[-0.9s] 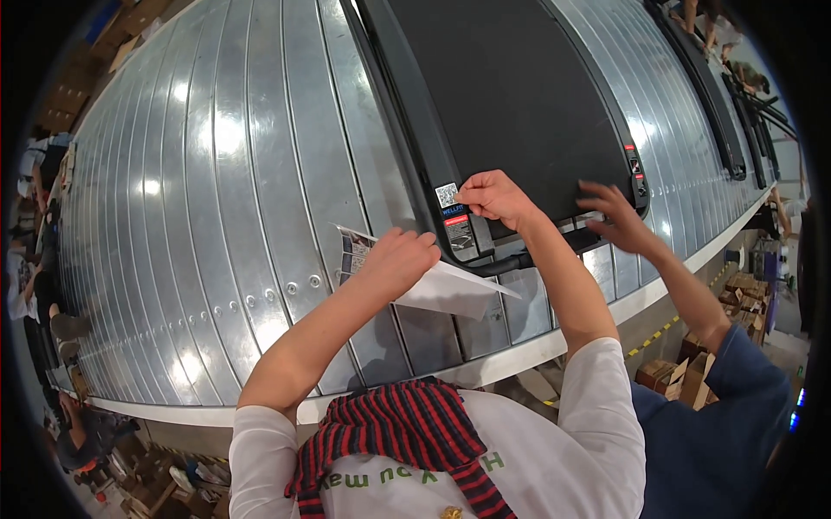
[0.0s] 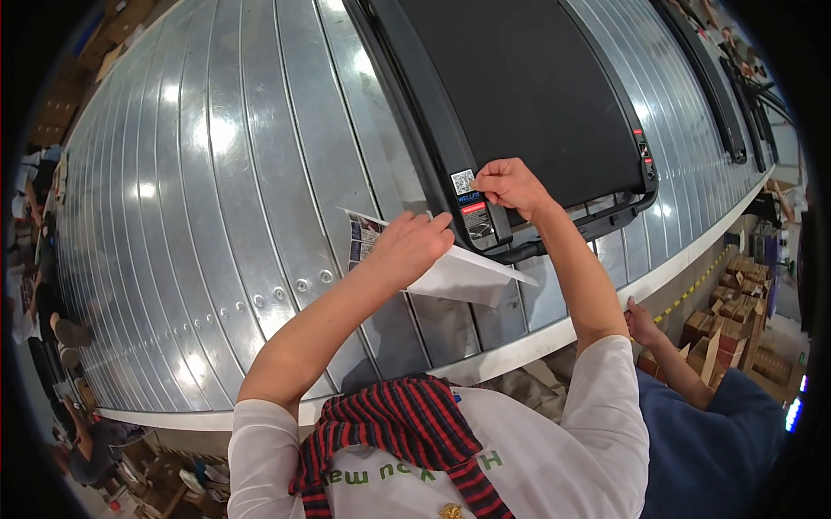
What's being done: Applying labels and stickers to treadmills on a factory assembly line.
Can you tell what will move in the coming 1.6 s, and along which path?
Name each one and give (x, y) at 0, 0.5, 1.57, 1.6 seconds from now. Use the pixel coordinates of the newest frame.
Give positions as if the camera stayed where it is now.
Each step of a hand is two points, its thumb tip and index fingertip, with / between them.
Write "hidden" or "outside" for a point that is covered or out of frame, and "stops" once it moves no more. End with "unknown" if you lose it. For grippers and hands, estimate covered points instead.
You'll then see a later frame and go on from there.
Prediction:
white sticker backing sheets: (439, 265) (442, 261) (365, 333) (358, 339)
left hand: (431, 248)/(432, 244) (445, 237)/(445, 235) (346, 326)/(353, 319) (336, 334)/(344, 327)
right hand: (474, 184)/(478, 186) (474, 183)/(479, 187) (505, 184)/(534, 156) (524, 180)/(556, 157)

